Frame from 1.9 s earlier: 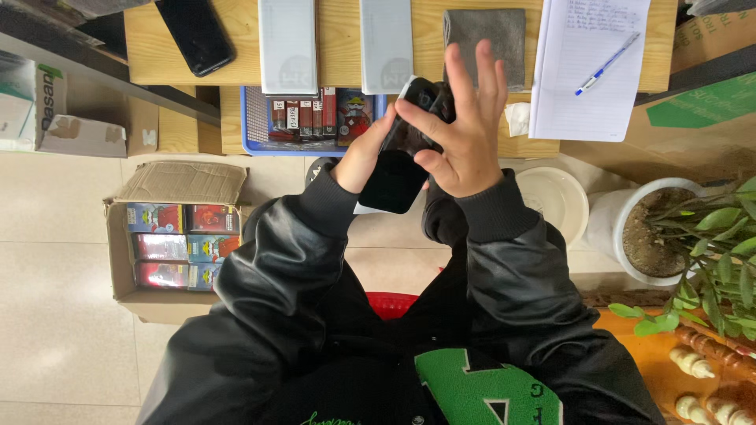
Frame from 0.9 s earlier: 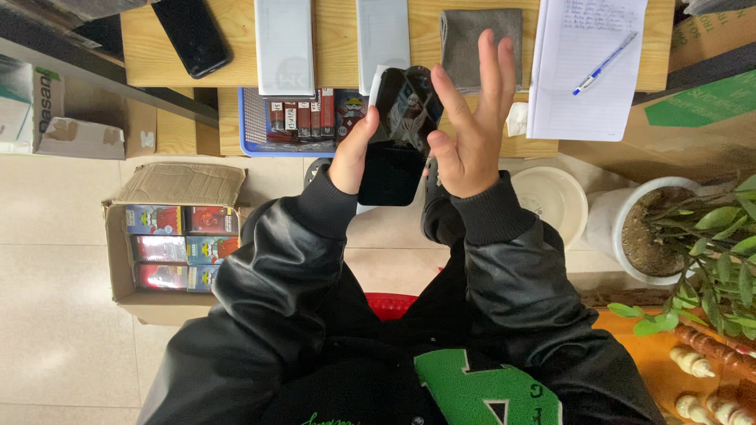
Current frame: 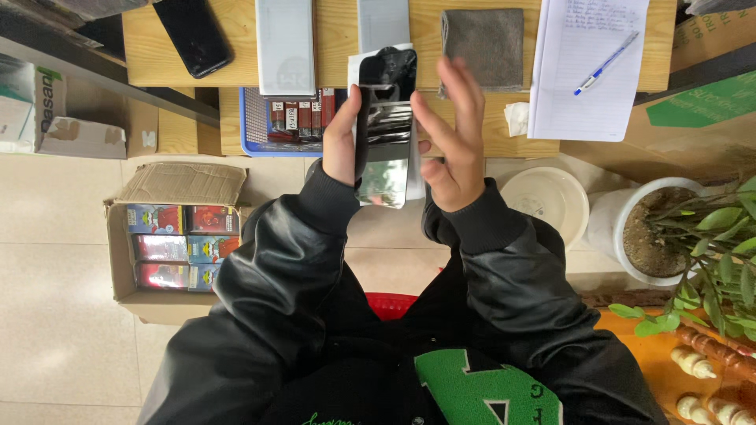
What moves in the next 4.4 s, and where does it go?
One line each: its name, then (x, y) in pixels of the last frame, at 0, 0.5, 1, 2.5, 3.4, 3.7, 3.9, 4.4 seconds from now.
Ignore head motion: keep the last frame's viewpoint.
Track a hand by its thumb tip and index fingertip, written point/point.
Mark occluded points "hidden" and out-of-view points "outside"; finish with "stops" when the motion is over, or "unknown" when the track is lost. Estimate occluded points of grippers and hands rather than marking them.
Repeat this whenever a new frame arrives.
black screen protector with eagle logo: (385, 128) (347, 99) (348, 99) (364, 108) (418, 147) (417, 144) (425, 139) (456, 138)
white protector sleeve: (385, 128) (352, 105) (344, 109) (353, 117) (398, 144) (400, 137) (395, 139) (376, 120)
left hand: (357, 91)/(407, 95) (310, 75)/(365, 62) (296, 70)/(371, 62) (324, 80)/(338, 42) (434, 151)/(426, 82) (436, 157)/(422, 79) (427, 155)/(416, 76) (400, 119)/(377, 54)
right hand: (430, 173)/(415, 102) (410, 223)/(372, 171) (385, 236)/(348, 182) (395, 238)/(359, 187) (448, 149)/(419, 108) (422, 131)/(436, 72) (437, 126)/(440, 69) (510, 113)/(458, 66)

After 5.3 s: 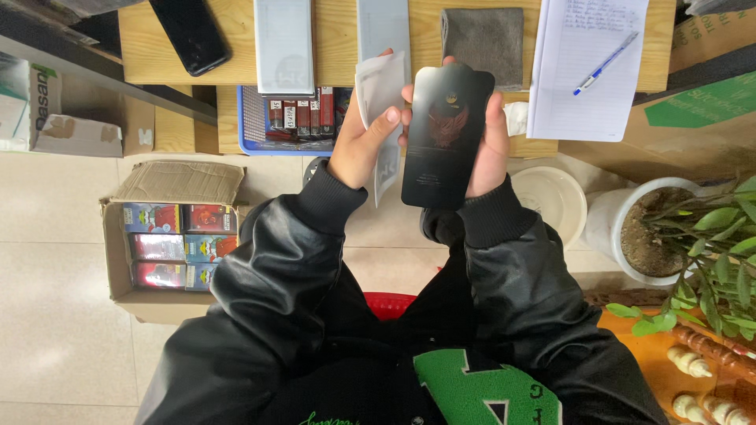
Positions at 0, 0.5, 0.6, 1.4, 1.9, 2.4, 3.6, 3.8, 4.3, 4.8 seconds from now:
black screen protector with eagle logo: (446, 136) (444, 134) (444, 134) (443, 135) (438, 133) (430, 118) (409, 125) stops
white protector sleeve: (382, 123) (380, 122) (380, 122) (379, 123) (374, 116) (408, 125) (375, 147) stops
left hand: (400, 115)/(389, 60) (396, 111)/(386, 59) (396, 109)/(386, 60) (395, 112)/(388, 61) (393, 103)/(373, 59) (437, 151)/(420, 80) (372, 118)/(407, 117) (374, 119)/(423, 120) (376, 113)/(435, 112) (372, 121)/(396, 111)
right hand: (497, 102)/(448, 70) (497, 99)/(448, 66) (496, 99)/(447, 66) (494, 107)/(445, 72) (477, 116)/(447, 68) (445, 114)/(458, 60) (452, 126)/(461, 82) (453, 126)/(460, 81) (453, 122)/(460, 74) (449, 119)/(459, 71)

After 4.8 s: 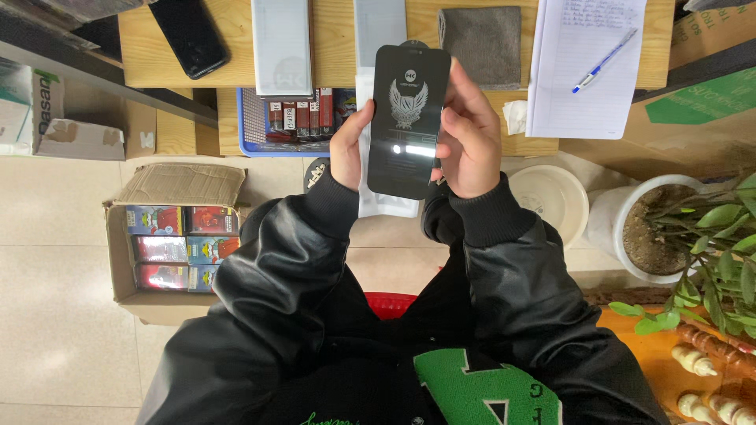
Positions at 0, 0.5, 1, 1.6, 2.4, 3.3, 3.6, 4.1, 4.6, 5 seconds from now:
black screen protector with eagle logo: (406, 120) (433, 156) (463, 142) (452, 151) (510, 114) (486, 129) (476, 122) (436, 130) hidden hidden
white protector sleeve: (376, 146) (395, 177) (396, 148) (391, 153) (402, 193) (404, 212) (408, 217) (419, 191) (399, 165) (403, 153)
left hand: (370, 121)/(394, 112) (406, 133)/(438, 131) (408, 129)/(396, 152) (412, 133)/(414, 128) (430, 166)/(431, 170) (435, 193)/(435, 196) (442, 193)/(434, 194) (430, 154)/(430, 156) (410, 124)/(406, 122) (425, 137)/(420, 128)
right hand: (446, 118)/(455, 70) (490, 113)/(444, 66) (517, 93)/(471, 65) (475, 102)/(437, 78) (592, 58)/(530, 36) (544, 66)/(476, 55) (544, 62)/(478, 46) (476, 91)/(422, 93) (410, 143)/(406, 111) (420, 133)/(420, 102)

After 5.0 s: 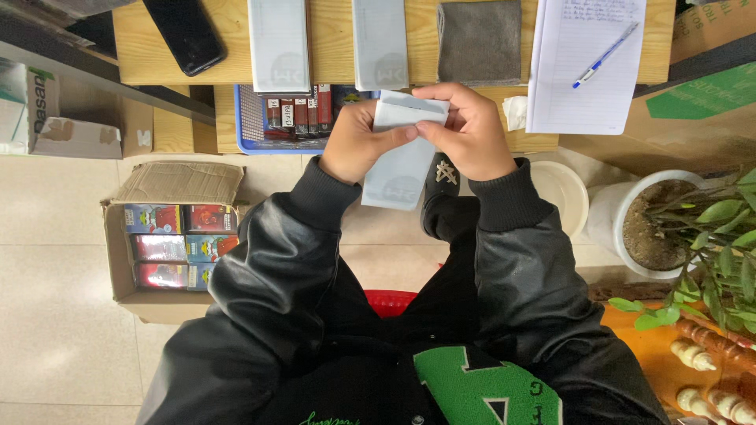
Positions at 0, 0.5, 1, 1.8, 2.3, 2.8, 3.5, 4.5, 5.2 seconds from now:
white protector sleeve: (402, 150) (400, 151) (372, 140) (437, 116) (430, 123) (402, 95) (269, 14) (276, 24) (276, 24)
left hand: (424, 134)/(419, 125) (417, 119)/(410, 113) (306, 66)/(343, 92) (406, 114)/(394, 133) (417, 126)/(384, 142) (389, 100)/(363, 92) (301, 58)/(264, 31) (384, 78)/(374, 99) (363, 89)/(371, 98)
right hand: (419, 129)/(419, 98) (412, 126)/(413, 94) (376, 185)/(369, 170) (442, 95)/(433, 115) (470, 79)/(478, 108) (421, 106)/(425, 106) (384, 148)/(381, 137) (381, 167)/(381, 152) (403, 132)/(409, 118)

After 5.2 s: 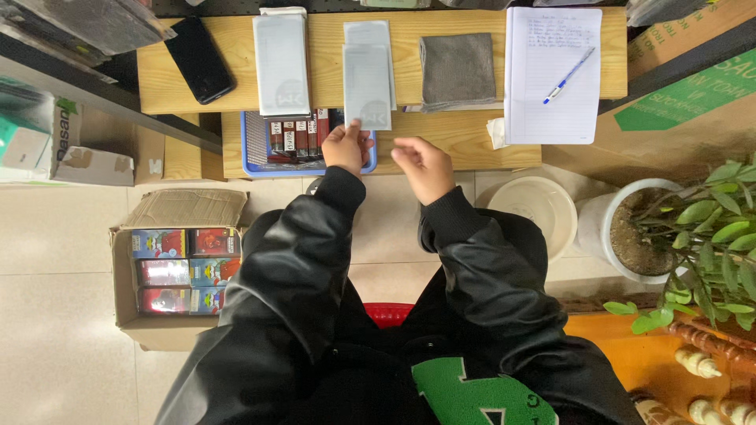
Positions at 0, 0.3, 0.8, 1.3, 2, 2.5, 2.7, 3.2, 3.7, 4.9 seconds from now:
white protector sleeve: (367, 87) (410, 100) (386, 142) (351, 120) (376, 107) (363, 115) (370, 113) (425, 160) (432, 190) (385, 108)
black screen protector with eagle logo: hidden hidden hidden hidden (372, 97) (355, 83) (364, 89) (434, 136) (497, 119) (387, 177)
left hand: (355, 125)/(362, 132) (385, 150)/(388, 156) (352, 143)/(376, 141) (320, 120)/(379, 105) (326, 121)/(411, 126) (317, 124)/(400, 131) (326, 122)/(401, 130) (384, 156)/(457, 176) (419, 192)/(470, 211) (352, 128)/(414, 142)
right hand: (391, 158)/(396, 147) (410, 140)/(406, 142) (399, 175)/(395, 179) (375, 164)/(371, 174) (368, 187)/(371, 195) (379, 198)/(376, 189) (419, 146)/(407, 136) (482, 141)/(421, 105) (571, 87)/(530, 64) (428, 135)/(414, 105)

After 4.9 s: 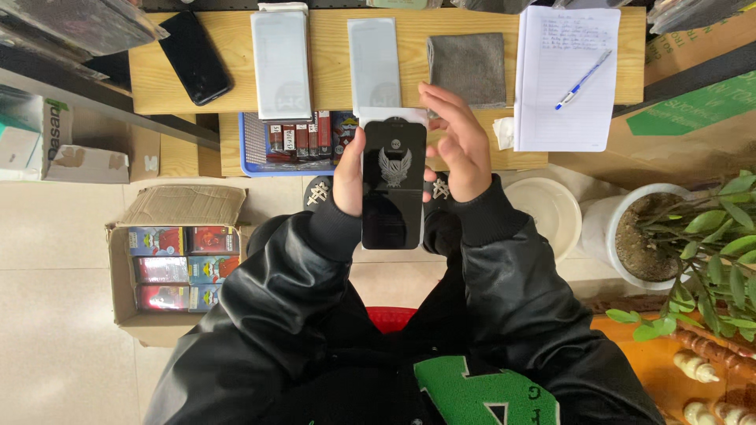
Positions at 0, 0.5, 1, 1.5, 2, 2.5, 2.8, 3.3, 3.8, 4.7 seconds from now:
white protector sleeve: (392, 148) (376, 137) (315, 104) (357, 127) (375, 139) (326, 110) (360, 127) (376, 144) (330, 108) (385, 147)
black screen protector with eagle logo: (392, 183) (380, 172) (328, 138) (366, 158) (384, 177) (341, 142) (367, 159) (386, 182) (343, 138) (391, 183)
left hand: (354, 129)/(423, 145) (347, 121)/(402, 114) (275, 93)/(350, 97) (318, 112)/(373, 98) (361, 127)/(406, 132) (291, 100)/(352, 95) (322, 110)/(381, 102) (365, 131)/(394, 117) (293, 97)/(357, 96) (382, 136)/(409, 124)
right hand: (439, 140)/(424, 103) (400, 187)/(380, 135) (358, 251)/(326, 207) (383, 221)/(349, 182) (416, 167)/(404, 118) (350, 257)/(321, 217) (371, 227)/(341, 186) (426, 170)/(402, 120) (356, 257)/(327, 212) (413, 185)/(390, 131)

